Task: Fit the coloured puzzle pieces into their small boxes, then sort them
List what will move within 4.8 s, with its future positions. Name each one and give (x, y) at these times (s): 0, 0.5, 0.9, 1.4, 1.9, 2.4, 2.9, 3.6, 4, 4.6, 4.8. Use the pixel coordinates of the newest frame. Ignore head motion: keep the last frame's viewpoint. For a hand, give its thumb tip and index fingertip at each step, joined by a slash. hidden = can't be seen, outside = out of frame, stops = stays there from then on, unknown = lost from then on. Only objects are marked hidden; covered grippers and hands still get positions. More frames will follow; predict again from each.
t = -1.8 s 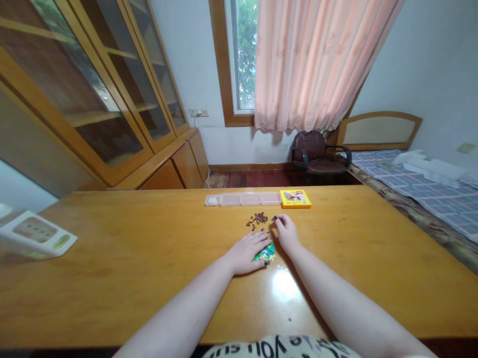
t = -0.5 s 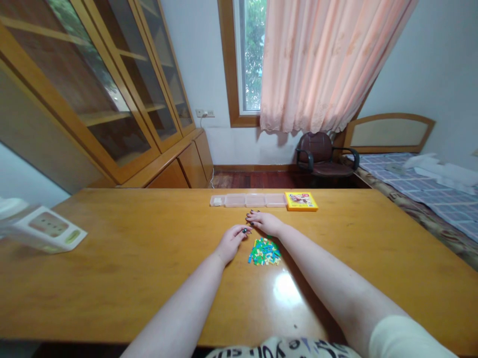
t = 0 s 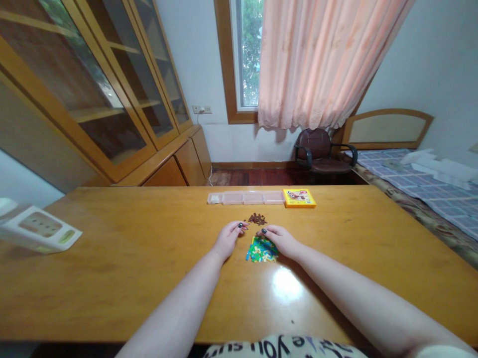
pile of brown puzzle pieces: (257, 219) (249, 217) (248, 217) (298, 218) (307, 224) (306, 220) (305, 216) stops
right hand: (263, 231)/(258, 236) (251, 227)/(244, 215) (252, 229)/(240, 226) (298, 225)/(289, 221) (265, 247)/(257, 228) (301, 233)/(306, 215) unknown

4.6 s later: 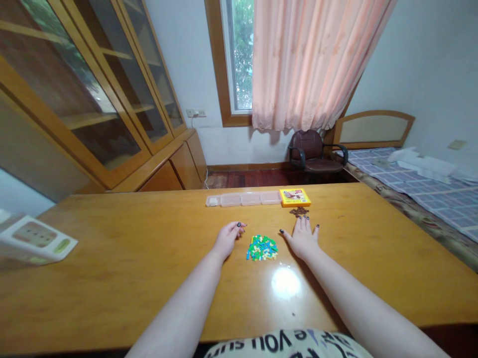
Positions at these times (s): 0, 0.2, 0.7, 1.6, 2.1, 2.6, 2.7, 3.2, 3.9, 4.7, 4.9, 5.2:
pile of mixed blue, green and yellow puzzle pieces: (262, 249) (262, 249) (264, 247) (259, 228) (256, 229) (260, 229) stops
left hand: (240, 226)/(245, 226) (241, 226)/(245, 226) (261, 261)/(261, 232) (253, 221)/(257, 212) (247, 216)/(250, 210) (248, 214)/(251, 210) (248, 215)/(252, 210) (249, 219)/(255, 218) (250, 221)/(256, 218) (251, 221)/(256, 221) stops
right hand: (283, 227)/(300, 216) (283, 224)/(297, 214) (268, 267)/(270, 232) (262, 224)/(261, 211) (255, 245)/(254, 215) (272, 214)/(268, 215) (273, 215)/(268, 214) (268, 220)/(259, 219) (268, 218)/(261, 216) stops

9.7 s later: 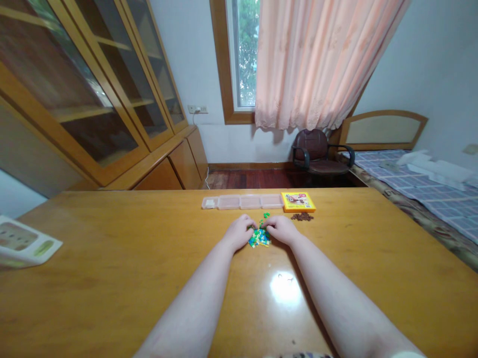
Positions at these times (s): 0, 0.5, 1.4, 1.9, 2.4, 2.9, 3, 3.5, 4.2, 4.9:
left hand: (252, 229)/(258, 229) (252, 231)/(260, 229) (246, 224)/(248, 228) (247, 224)/(249, 227) (247, 224)/(251, 223) (247, 224)/(250, 226) (249, 225)/(252, 227) (247, 224)/(250, 225) (250, 228)/(256, 221) (250, 227)/(257, 220)
right hand: (269, 227)/(261, 227) (271, 224)/(264, 225) (270, 227)/(262, 227) (269, 225)/(262, 224) (260, 231)/(255, 220) (261, 232)/(255, 227) (260, 231)/(254, 223) (258, 232)/(254, 223) (258, 230)/(256, 218) (264, 221)/(260, 217)

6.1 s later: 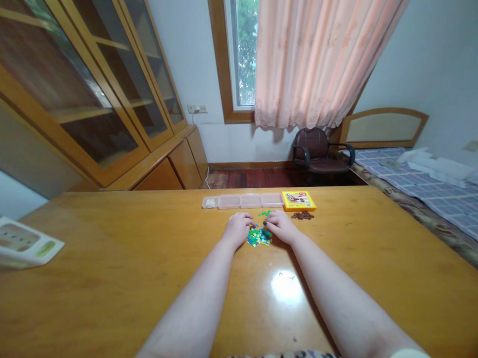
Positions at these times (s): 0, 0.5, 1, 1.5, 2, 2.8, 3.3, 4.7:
left hand: (248, 225)/(256, 226) (249, 226)/(258, 228) (249, 225)/(257, 225) (255, 233)/(264, 229) (252, 230)/(260, 225) (248, 225)/(255, 223) (248, 224)/(255, 225) (253, 231)/(263, 229)

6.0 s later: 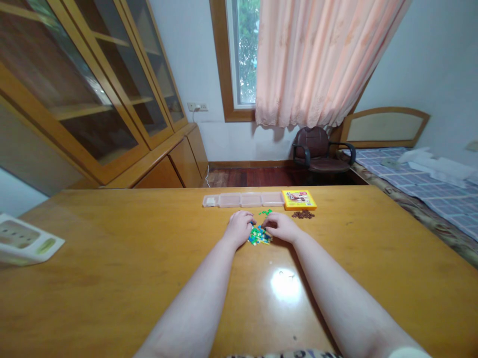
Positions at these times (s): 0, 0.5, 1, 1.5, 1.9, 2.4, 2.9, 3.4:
right hand: (267, 228)/(265, 229) (270, 219)/(269, 220) (267, 227)/(270, 235) (266, 224)/(260, 219) (283, 206)/(277, 202) (265, 228)/(262, 234) (264, 225)/(264, 235) (264, 222)/(268, 233)

